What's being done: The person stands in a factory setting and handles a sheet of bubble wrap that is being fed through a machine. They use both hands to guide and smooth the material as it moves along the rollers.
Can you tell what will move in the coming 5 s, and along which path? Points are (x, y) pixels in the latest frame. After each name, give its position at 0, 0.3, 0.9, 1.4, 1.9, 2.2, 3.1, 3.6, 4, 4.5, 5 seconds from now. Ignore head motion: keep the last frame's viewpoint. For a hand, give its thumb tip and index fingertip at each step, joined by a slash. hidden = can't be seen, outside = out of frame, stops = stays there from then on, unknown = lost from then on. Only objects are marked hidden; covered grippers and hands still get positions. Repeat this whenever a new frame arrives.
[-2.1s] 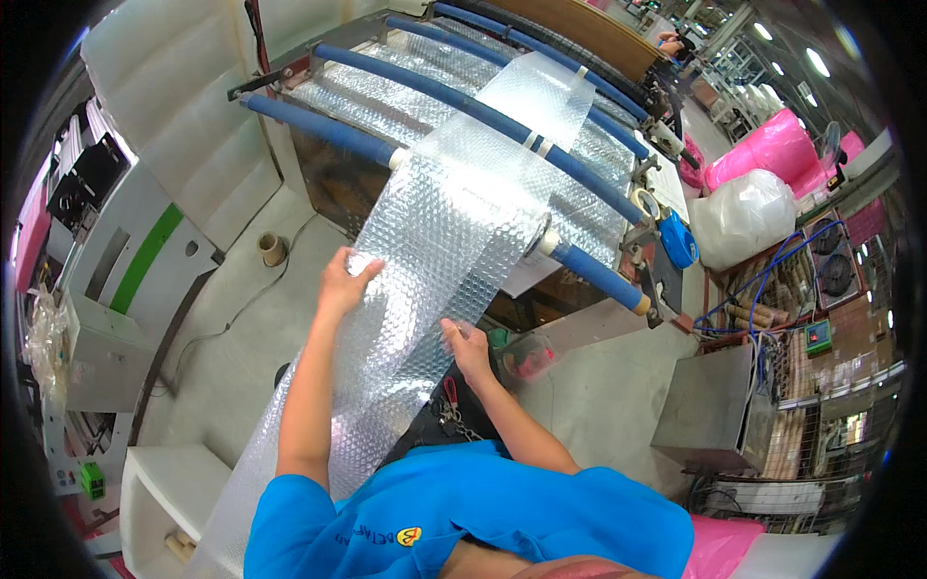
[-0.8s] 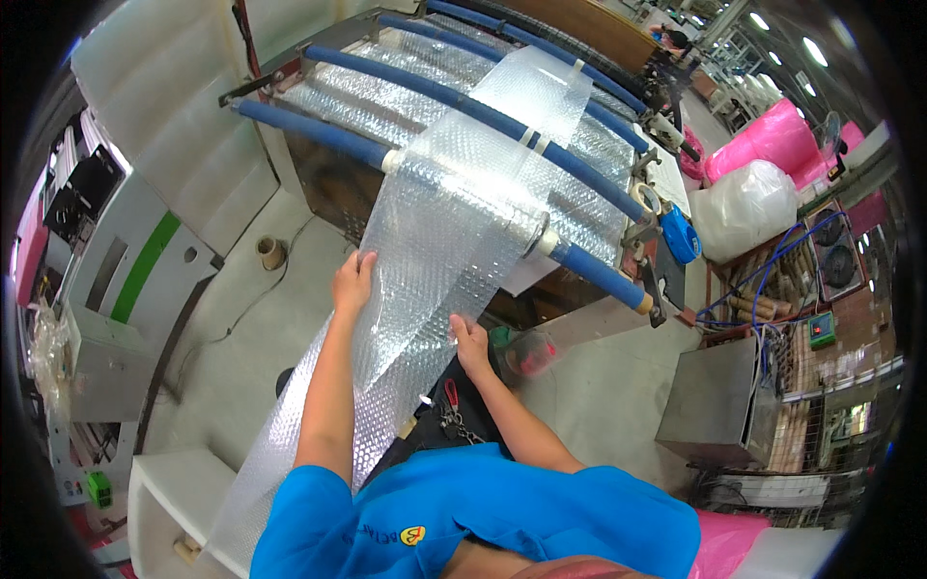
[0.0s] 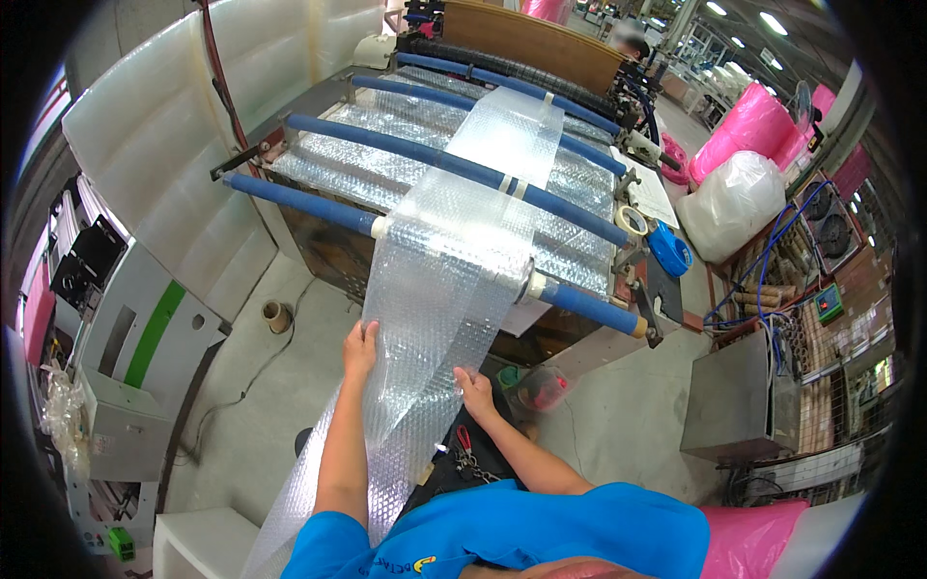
left hand: (376, 322)/(371, 327) (383, 281)/(375, 288) (371, 330)/(356, 322) (376, 320)/(362, 321) (382, 316)/(368, 320) (385, 315)/(372, 316) (386, 320)/(374, 319) (401, 263)/(380, 261) (363, 328)/(347, 322) (383, 320)/(371, 320) (382, 318)/(373, 317)
right hand: (457, 370)/(453, 379) (470, 334)/(468, 347) (449, 379)/(446, 392) (456, 365)/(457, 378) (458, 359)/(457, 372) (459, 359)/(455, 370) (460, 362)/(459, 377) (486, 303)/(476, 318) (452, 387)/(448, 406) (460, 363)/(461, 380) (459, 364)/(459, 379)

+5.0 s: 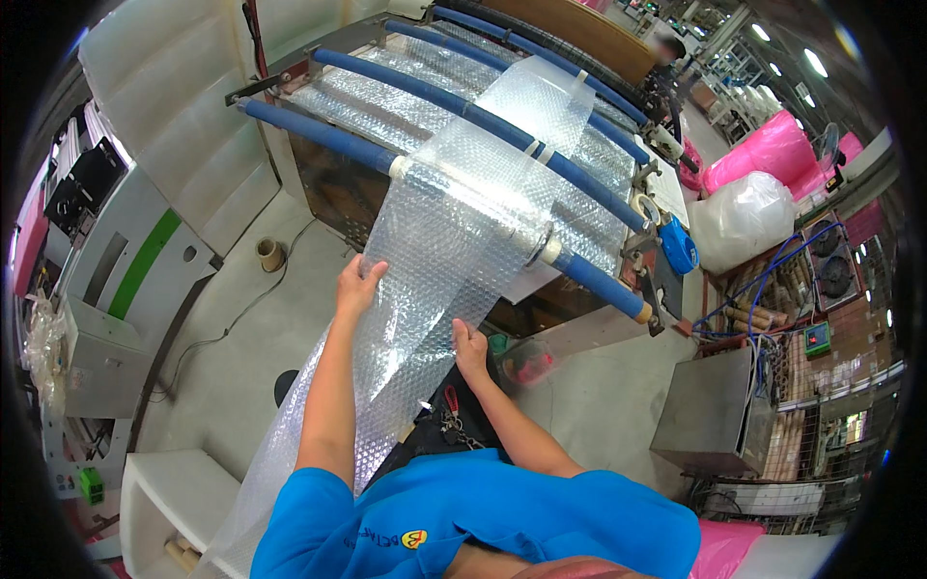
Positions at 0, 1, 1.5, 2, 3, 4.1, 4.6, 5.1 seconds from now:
left hand: (384, 264)/(374, 262) (383, 268)/(372, 269) (416, 196)/(396, 196) (366, 282)/(343, 273) (382, 282)/(364, 283) (384, 276)/(368, 278) (413, 202)/(386, 209) (364, 307)/(370, 246)
right hand: (456, 321)/(453, 337) (452, 324)/(451, 342) (499, 258)/(489, 276) (448, 343)/(443, 363) (454, 328)/(450, 343) (452, 324)/(449, 339) (484, 271)/(476, 285) (470, 300)/(464, 313)

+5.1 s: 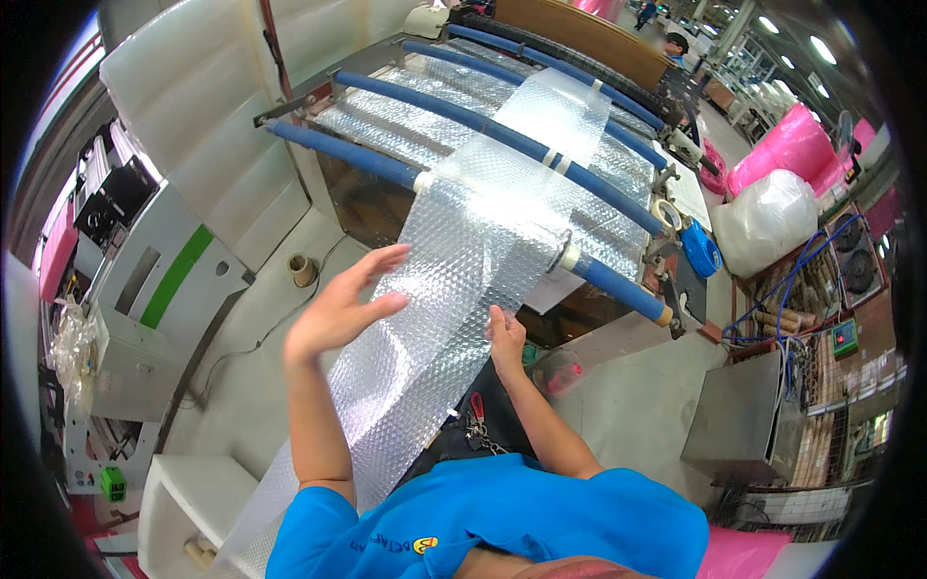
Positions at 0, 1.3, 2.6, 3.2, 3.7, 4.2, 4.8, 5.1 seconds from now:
left hand: (387, 312)/(392, 256) (420, 284)/(395, 269) (421, 279)/(398, 269) (390, 289)/(382, 293) (398, 284)/(387, 282) (403, 281)/(389, 282) (403, 283)/(389, 282) (407, 263)/(396, 266)
right hand: (494, 308)/(488, 322) (495, 307)/(489, 321) (480, 322)/(477, 337) (481, 338)/(478, 357) (487, 325)/(484, 339) (489, 321)/(488, 338) (486, 324)/(486, 337) (499, 305)/(496, 320)

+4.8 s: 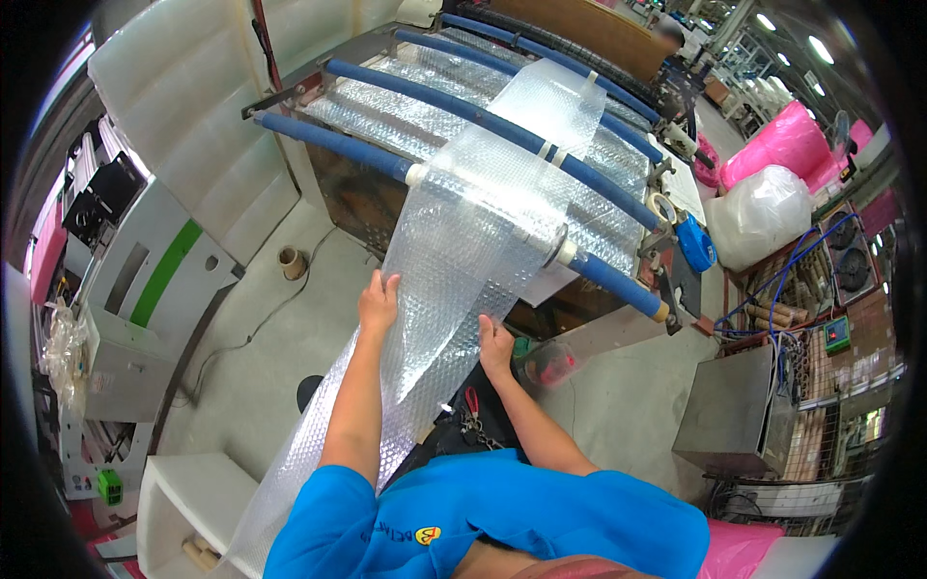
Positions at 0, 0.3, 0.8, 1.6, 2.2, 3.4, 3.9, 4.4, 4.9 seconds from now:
left hand: (397, 276)/(383, 275) (402, 256)/(391, 258) (423, 246)/(394, 231) (402, 260)/(372, 234) (385, 252)/(364, 240) (408, 222)/(398, 231) (370, 287)/(356, 289) (352, 281)/(355, 298) (381, 275)/(380, 283)
right hand: (482, 318)/(481, 331) (495, 299)/(491, 314) (487, 294)/(483, 302) (485, 300)/(480, 311) (485, 299)/(479, 311) (517, 259)/(506, 268) (473, 330)/(467, 344) (477, 335)/(471, 353) (481, 312)/(480, 319)

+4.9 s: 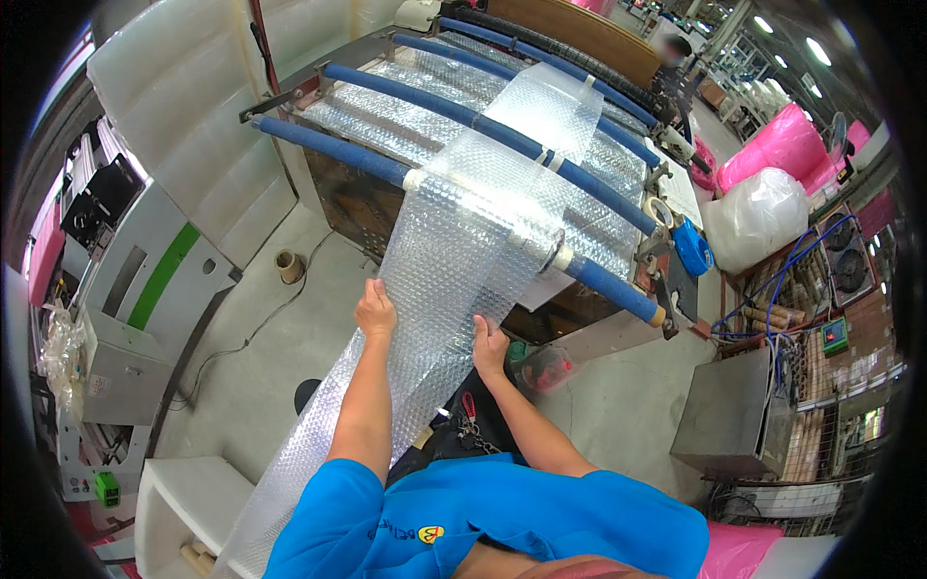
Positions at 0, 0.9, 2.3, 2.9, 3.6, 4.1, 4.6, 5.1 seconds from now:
left hand: (379, 281)/(378, 288) (379, 280)/(377, 287) (358, 276)/(357, 292) (383, 275)/(379, 285) (383, 275)/(380, 285) (382, 279)/(378, 288) (407, 204)/(399, 217) (369, 280)/(357, 284)
right hand: (479, 317)/(478, 324) (477, 317)/(478, 322) (462, 350)/(460, 369) (469, 329)/(471, 339) (469, 328)/(470, 339) (466, 333)/(465, 340) (500, 271)/(498, 284) (461, 344)/(459, 365)

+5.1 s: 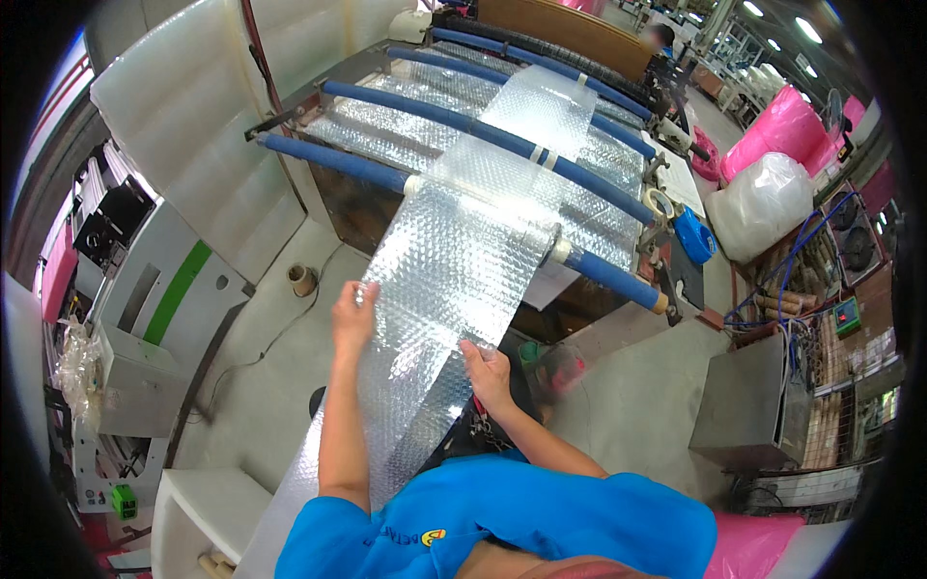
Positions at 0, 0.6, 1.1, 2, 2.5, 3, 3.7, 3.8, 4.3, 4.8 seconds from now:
left hand: (375, 284)/(364, 289) (381, 283)/(379, 295) (388, 280)/(387, 290) (388, 285)/(387, 293) (412, 209)/(403, 218) (369, 294)/(357, 298) (371, 293)/(372, 308) (372, 293)/(373, 308) (378, 290)/(378, 303) (378, 291)/(380, 302)
right hand: (466, 340)/(466, 362) (477, 331)/(476, 338) (482, 322)/(481, 328) (481, 326)/(480, 332) (524, 257)/(508, 275) (475, 355)/(464, 378) (480, 340)/(471, 357) (481, 338)/(471, 355) (494, 367)/(508, 364) (627, 418)/(598, 419)

